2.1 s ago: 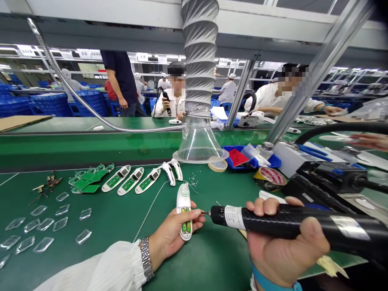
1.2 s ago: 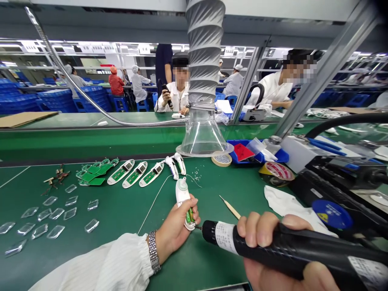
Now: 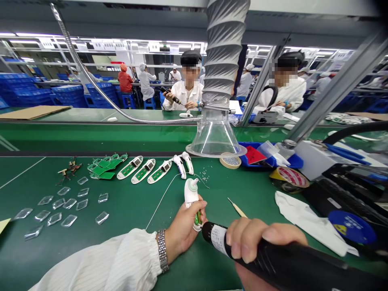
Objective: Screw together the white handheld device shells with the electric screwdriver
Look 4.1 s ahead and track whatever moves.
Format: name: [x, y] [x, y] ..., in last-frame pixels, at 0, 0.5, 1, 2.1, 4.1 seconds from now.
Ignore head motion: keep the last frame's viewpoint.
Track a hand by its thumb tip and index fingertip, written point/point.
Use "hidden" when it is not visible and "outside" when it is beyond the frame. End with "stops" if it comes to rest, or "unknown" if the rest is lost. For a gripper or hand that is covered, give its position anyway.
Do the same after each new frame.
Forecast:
black electric screwdriver: [285, 260] [287, 264] [296, 267] outside [286, 223]
white handheld thermometer shell: [193, 204] [193, 204] [194, 204] [196, 195] [205, 242]
left hand: [209, 202]/[201, 200] [209, 202]/[201, 200] [209, 203]/[202, 200] [215, 202]/[206, 194] [228, 276]/[215, 260]
right hand: [296, 250]/[271, 244] [301, 253]/[275, 245] [311, 261]/[283, 258] outside [219, 220]/[202, 215]

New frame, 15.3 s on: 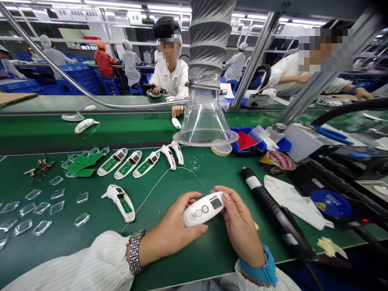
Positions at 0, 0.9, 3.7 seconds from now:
white handheld thermometer shell: [204, 209] [196, 198] [185, 201]
left hand: [207, 228]/[202, 196] [202, 202]/[200, 198] [193, 196]/[190, 188]
right hand: [225, 193]/[215, 189] [294, 209]/[282, 195] unknown

